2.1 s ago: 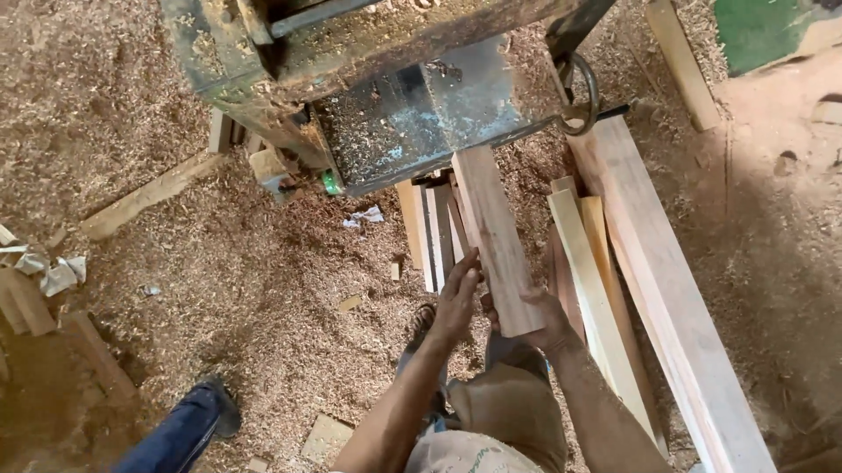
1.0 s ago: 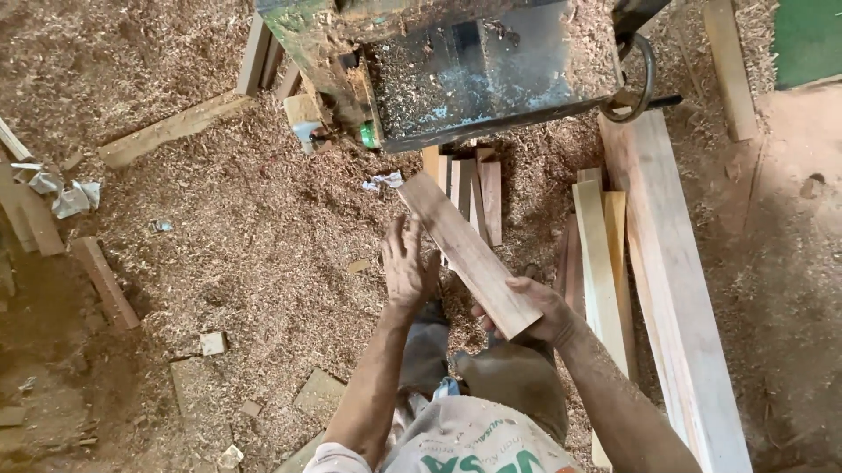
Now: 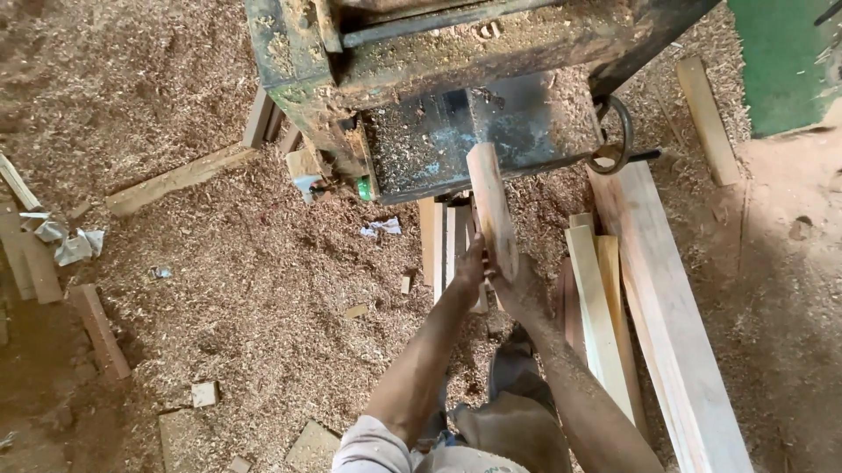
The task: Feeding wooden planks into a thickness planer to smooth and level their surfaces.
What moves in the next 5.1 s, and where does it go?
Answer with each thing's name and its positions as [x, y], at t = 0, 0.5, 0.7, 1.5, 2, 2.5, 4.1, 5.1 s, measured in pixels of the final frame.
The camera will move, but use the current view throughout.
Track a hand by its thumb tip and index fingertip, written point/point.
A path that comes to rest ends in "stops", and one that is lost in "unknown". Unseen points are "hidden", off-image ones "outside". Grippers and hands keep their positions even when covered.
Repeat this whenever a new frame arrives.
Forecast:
pale pinkish wooden plank: [493, 217] [474, 169] [468, 150] [465, 129] [466, 109] [466, 109] hidden hidden
reddish-brown wooden plank: [488, 240] [488, 240] [488, 240] [488, 240] [488, 240] [488, 240] [535, 297] [471, 267]
left hand: [482, 232]/[489, 246] [469, 225]/[485, 242] [465, 206]/[481, 219] [455, 262]/[463, 273] [410, 423]/[411, 439] [468, 301]/[453, 310] [494, 276]/[505, 264] [449, 281]/[463, 291]
right hand: [484, 273]/[505, 262] [474, 221]/[498, 213] [469, 203]/[492, 193] [462, 154]/[481, 148] [507, 322]/[519, 319] [543, 394]/[553, 389] [542, 392]/[542, 362] [460, 341]/[482, 302]

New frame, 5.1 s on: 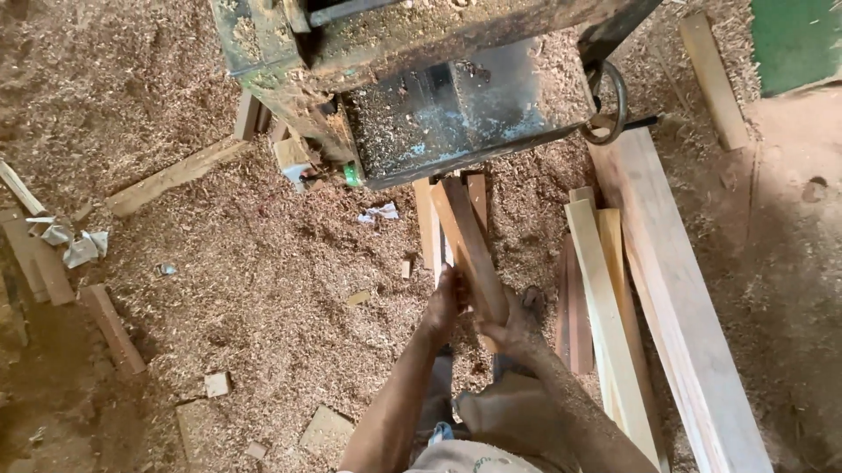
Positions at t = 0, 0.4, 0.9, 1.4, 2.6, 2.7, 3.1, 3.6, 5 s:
reddish-brown wooden plank: [470, 252] [482, 198] [464, 146] [455, 120] [457, 80] [457, 80] [457, 80] [457, 80] hidden
long pale wooden plank: [476, 244] [476, 244] [476, 244] [476, 244] [476, 244] [476, 244] [476, 244] [476, 244] [529, 258]
left hand: [449, 268]/[464, 276] [463, 290]/[483, 297] [463, 228]/[481, 231] [451, 189]/[472, 188] [400, 375]/[401, 391] [409, 356]/[405, 371] [522, 273]/[515, 281] [496, 302]/[480, 307] [555, 283]/[562, 287]
right hand: [461, 326]/[482, 286] [473, 262]/[503, 232] [459, 210]/[486, 194] [457, 174]/[478, 155] [557, 365]/[575, 381] [570, 375]/[581, 398] [546, 376]/[571, 375] [569, 372]/[586, 366] [553, 365]/[568, 351]

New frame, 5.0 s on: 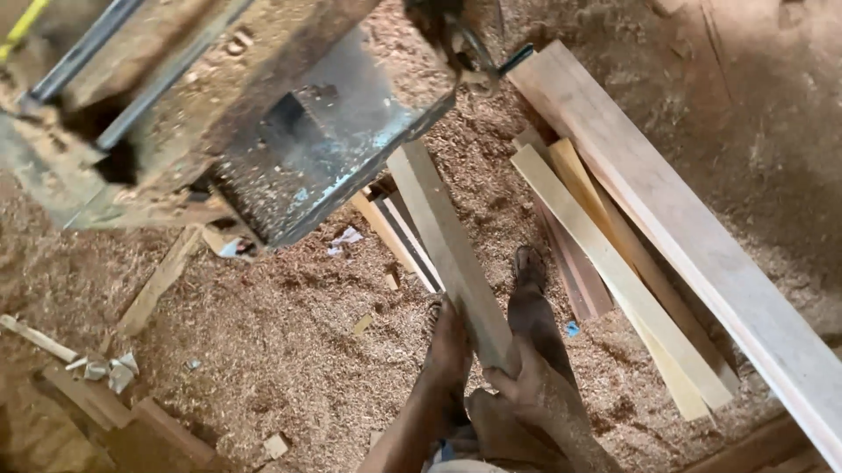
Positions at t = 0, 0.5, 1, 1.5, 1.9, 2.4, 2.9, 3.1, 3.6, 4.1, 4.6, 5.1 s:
long pale wooden plank: [454, 256] [393, 306] [381, 336] [395, 241] [381, 210] [344, 167] [329, 155] [330, 165] [315, 159] [287, 148] hidden hidden
orange-brown wooden plank: [431, 199] [431, 199] [431, 199] [431, 199] [431, 199] [431, 199] [431, 199] [431, 199] [431, 199] [431, 199] [430, 193] [473, 211]
left hand: [446, 299]/[471, 290] [359, 332]/[388, 319] [238, 365]/[274, 324] [404, 288]/[430, 286] [408, 247]/[423, 259] [356, 200]/[380, 217] [338, 184]/[365, 198] [364, 213]/[364, 214] [338, 192]/[345, 206] [399, 220]/[388, 219] [449, 213]/[425, 214] [485, 227]/[480, 225]
right hand: [485, 373]/[505, 347] [453, 392]/[472, 343] [456, 392]/[458, 343] [422, 330]/[446, 292] [397, 284]/[409, 266] [361, 223]/[372, 214] [342, 195]/[356, 192] [362, 186]/[363, 185] [563, 334]/[583, 331] [544, 347]/[577, 325] [554, 326]/[582, 306] [550, 322]/[572, 316]

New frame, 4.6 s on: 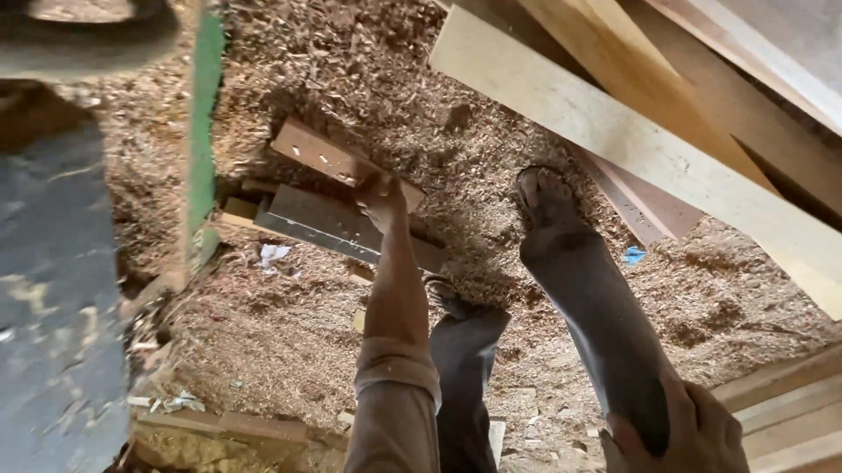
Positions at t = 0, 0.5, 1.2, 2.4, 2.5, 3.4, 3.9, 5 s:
orange-brown wooden plank: [346, 166] [392, 274] outside outside outside outside outside outside
left hand: [393, 179]/[359, 192] [437, 272]/[432, 252] outside outside outside outside/[368, 472] [330, 435]/[348, 412] outside
right hand: [616, 419]/[669, 373] [608, 434]/[650, 391] outside outside outside outside/[124, 453] outside outside

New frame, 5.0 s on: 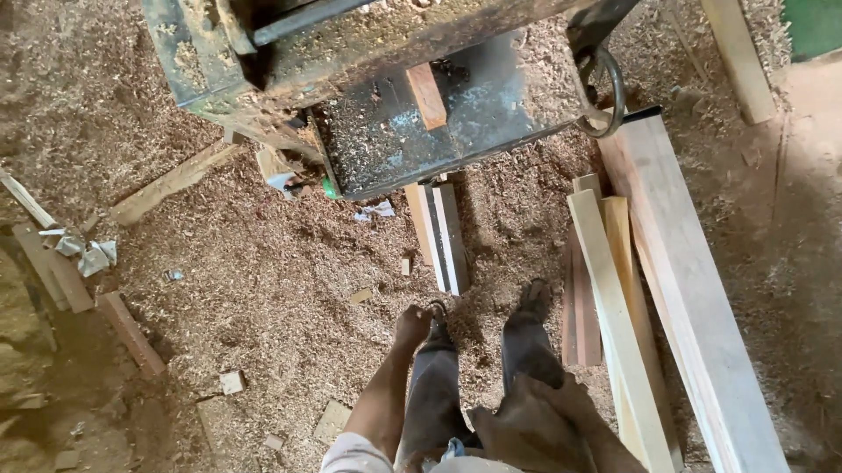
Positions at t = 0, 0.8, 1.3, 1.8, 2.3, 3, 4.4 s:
grey-beige wooden plank: [450, 239] [450, 239] [446, 231] [533, 291] [469, 321] [347, 366] [457, 216]
left hand: [429, 312]/[427, 321] [467, 283]/[447, 283] [455, 230]/[431, 230] [550, 305]/[534, 282] [411, 292]/[480, 290] [299, 330]/[350, 328] [488, 258]/[482, 261]
right hand: [534, 384]/[559, 380] [561, 362]/[589, 361] [570, 376]/[599, 372] [560, 362]/[571, 360] [512, 414]/[528, 363] [462, 431]/[465, 405] [459, 312]/[479, 276]

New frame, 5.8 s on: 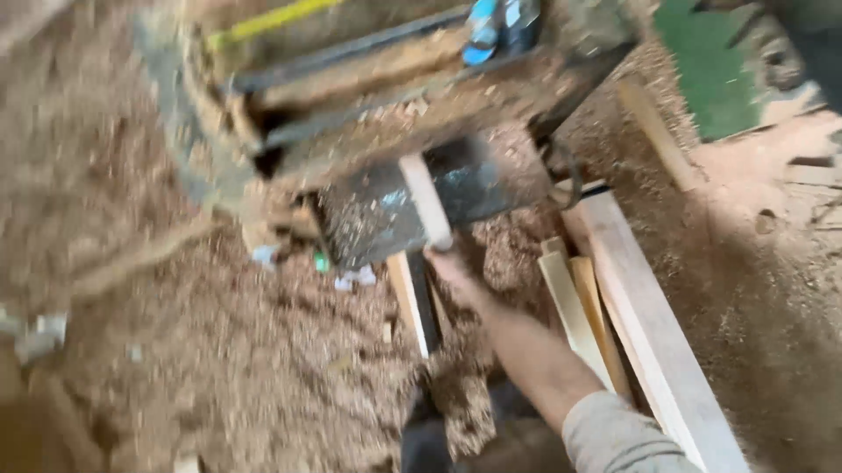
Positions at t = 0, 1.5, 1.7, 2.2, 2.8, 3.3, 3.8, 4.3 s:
grey-beige wooden plank: [425, 200] hidden hidden [396, 176] hidden hidden hidden hidden
pale plank with a dark side: [420, 305] [407, 309] [400, 349] [403, 411] [475, 328] [461, 274] [437, 225] [431, 207]
right hand: [427, 254]/[444, 240] [403, 347]/[420, 334] [404, 382]/[415, 375] outside/[462, 418] [496, 432]/[512, 388] [474, 367]/[487, 336] [445, 303]/[459, 285] [435, 266]/[450, 258]

